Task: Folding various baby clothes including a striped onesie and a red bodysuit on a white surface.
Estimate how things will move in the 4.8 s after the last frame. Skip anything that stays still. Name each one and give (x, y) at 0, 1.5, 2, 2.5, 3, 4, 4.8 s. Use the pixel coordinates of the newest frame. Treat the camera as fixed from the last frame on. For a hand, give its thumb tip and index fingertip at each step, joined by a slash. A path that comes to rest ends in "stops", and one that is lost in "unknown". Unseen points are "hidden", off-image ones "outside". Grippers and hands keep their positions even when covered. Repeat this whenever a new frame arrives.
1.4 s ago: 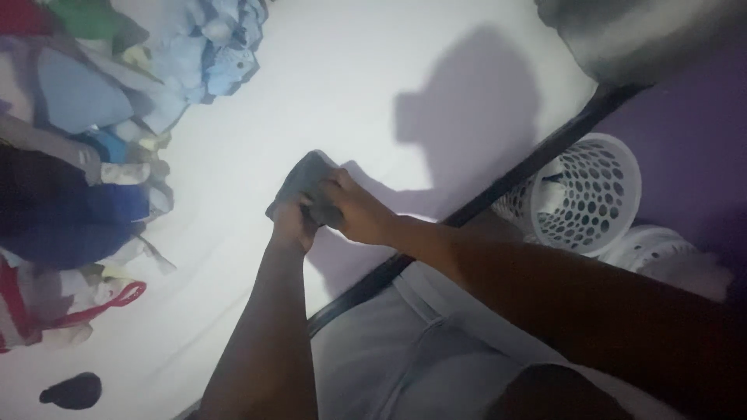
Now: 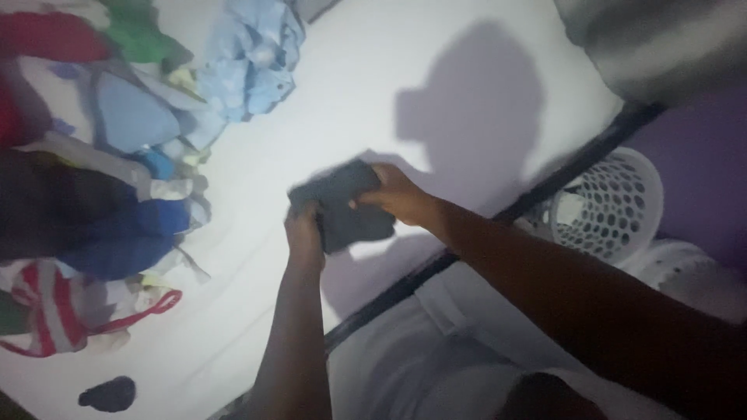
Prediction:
dark green folded garment: (344, 207) (355, 103) (431, 49) outside outside (409, 2) outside
left hand: (315, 205)/(312, 202) (315, 68)/(310, 78) (388, 23)/(378, 27) outside outside outside (349, 43)/(344, 29)
right hand: (348, 201)/(343, 182) (358, 47)/(357, 62) (421, 16)/(428, 25) outside outside outside outside

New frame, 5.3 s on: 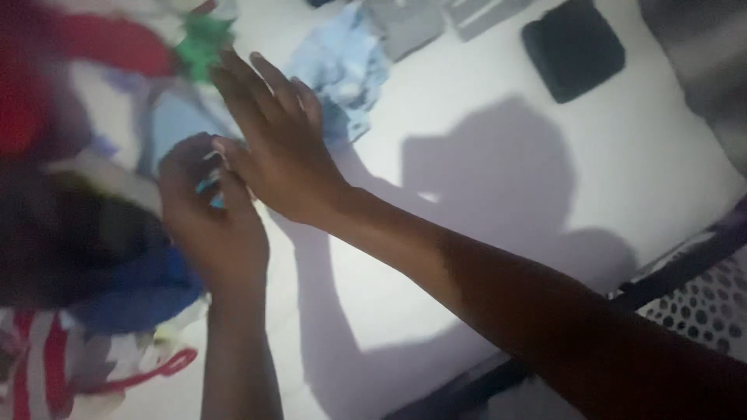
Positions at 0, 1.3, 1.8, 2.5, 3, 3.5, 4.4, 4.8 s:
red long-sleeved baby bodysuit: (111, 44) (112, 89) (71, 107) (52, 108) (140, 171) (276, 246) (348, 270) (353, 278)
small white patterned baby mitten: hidden outside (51, 198) (71, 218) hidden hidden hidden hidden
left hand: (225, 154)/(212, 145) outside outside outside (15, 253)/(90, 230) (225, 290)/(236, 261) (304, 294)/(298, 301) (288, 254)/(275, 242)
right hand: (223, 147)/(217, 69) outside (2, 253)/outside outside (120, 339)/(82, 302) (265, 251)/(256, 250) (367, 244)/(380, 238) (322, 230)/(337, 207)

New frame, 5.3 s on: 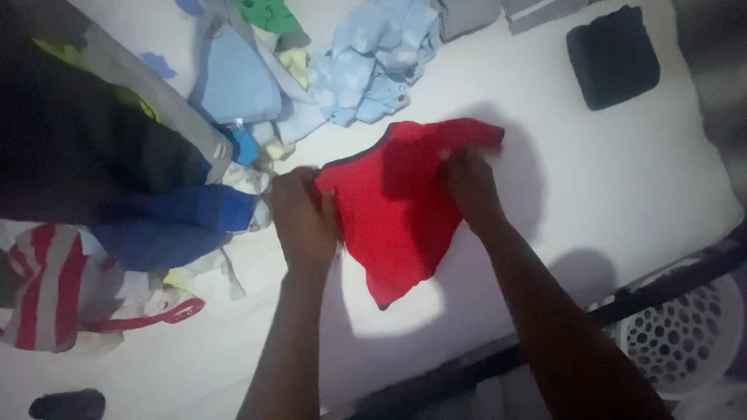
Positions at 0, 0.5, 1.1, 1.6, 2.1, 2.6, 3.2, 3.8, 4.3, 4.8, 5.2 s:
red long-sleeved baby bodysuit: (394, 204) (390, 207) (401, 228) (413, 216) (371, 238) (424, 213) (425, 204) (429, 218) (419, 211) (426, 210) (423, 206)
left hand: (331, 194)/(319, 175) (401, 275)/(377, 269) (386, 295)/(374, 302) (408, 312)/(394, 293) unknown
right hand: (446, 161)/(444, 172) (445, 225)/(441, 224) (446, 225)/(452, 212) (323, 205)/(330, 188) (412, 123)/(375, 128) (516, 112)/(515, 100) (478, 257)/(481, 236) (457, 296)/(456, 285) (448, 273)/(449, 271) (453, 279)/(455, 274) (449, 280)/(448, 275)

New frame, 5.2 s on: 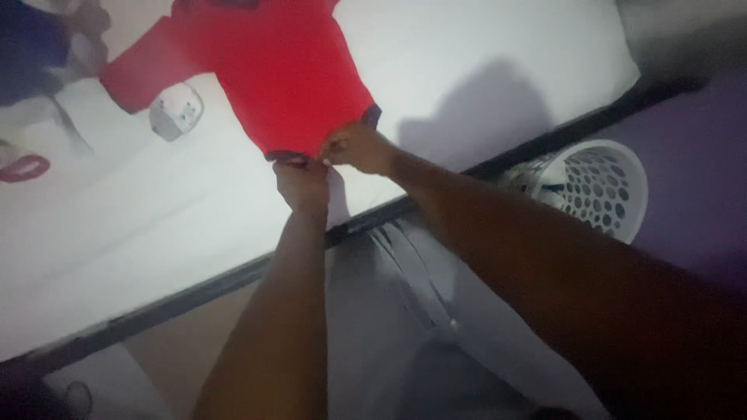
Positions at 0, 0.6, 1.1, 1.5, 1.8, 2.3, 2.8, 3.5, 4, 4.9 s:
red long-sleeved baby bodysuit: (289, 70) (284, 78) (282, 84) (284, 77) (287, 80) (281, 77) (274, 79) (277, 88) stops
left hand: (318, 151)/(299, 155) (322, 166)/(319, 177) (321, 175)/(320, 181) (326, 174)/(330, 180) (324, 176)/(330, 179) (317, 178)/(323, 181) (331, 167)/(330, 175) (334, 177)/(334, 189) (330, 185)/(331, 185) (333, 187)/(327, 180)
right hand: (325, 158)/(327, 155) (331, 177)/(336, 171) (330, 174)/(332, 171) (330, 165)/(331, 166) (328, 165)/(329, 164) (327, 166)/(330, 161) (337, 175)/(340, 171) (342, 176)/(342, 177) (338, 181)/(340, 181) (337, 181)/(341, 177)

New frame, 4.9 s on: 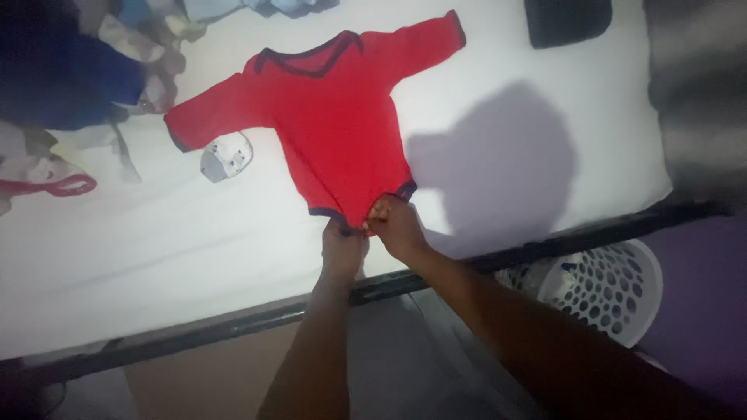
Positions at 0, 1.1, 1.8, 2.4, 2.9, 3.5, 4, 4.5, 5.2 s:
red long-sleeved baby bodysuit: (336, 131) (335, 134) (339, 132) (341, 117) (331, 91) (412, 13) outside (368, 100) (363, 83)
left hand: (363, 227)/(358, 219) (373, 220)/(368, 233) (373, 223)/(365, 233) (342, 171)/(321, 175) (403, 59)/(371, 25) outside (254, 54)/(271, 30) (313, 194)/(293, 197) (305, 129)/(296, 139)
right hand: (370, 224)/(374, 221) (380, 227)/(380, 225) (373, 220)/(381, 219) (391, 163)/(395, 160) (407, 146)/(405, 130) (463, 56)/(470, 59) (456, 52)/(457, 55) (439, 133)/(442, 125) (434, 122)/(435, 115)

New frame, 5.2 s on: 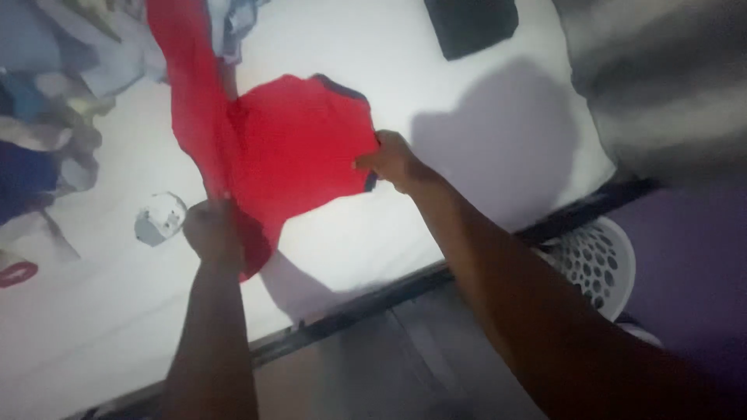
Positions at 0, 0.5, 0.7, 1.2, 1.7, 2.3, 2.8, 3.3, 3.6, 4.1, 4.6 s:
red long-sleeved baby bodysuit: (280, 146) (303, 155) (296, 165) (309, 167) (310, 178) (299, 151) (297, 153) (299, 153) (300, 160) (290, 152) (295, 154)
left hand: (233, 201)/(229, 211) (263, 245)/(258, 246) (264, 235)/(259, 245) (297, 265)/(289, 267) (290, 248)/(288, 259) (251, 205)/(257, 201) (245, 187)/(259, 182) (259, 183)/(265, 184) (265, 200)/(273, 207) (287, 194)/(262, 171) (284, 205)/(274, 193)
right hand: (356, 167)/(359, 159) (374, 172)/(375, 172) (375, 182)/(382, 172) (385, 188)/(388, 182) (380, 196)/(385, 194) (388, 159)/(382, 160) (348, 174)/(351, 170) (326, 191)/(331, 191) (340, 169)/(342, 157) (347, 175)/(357, 147) (366, 165)/(370, 155)

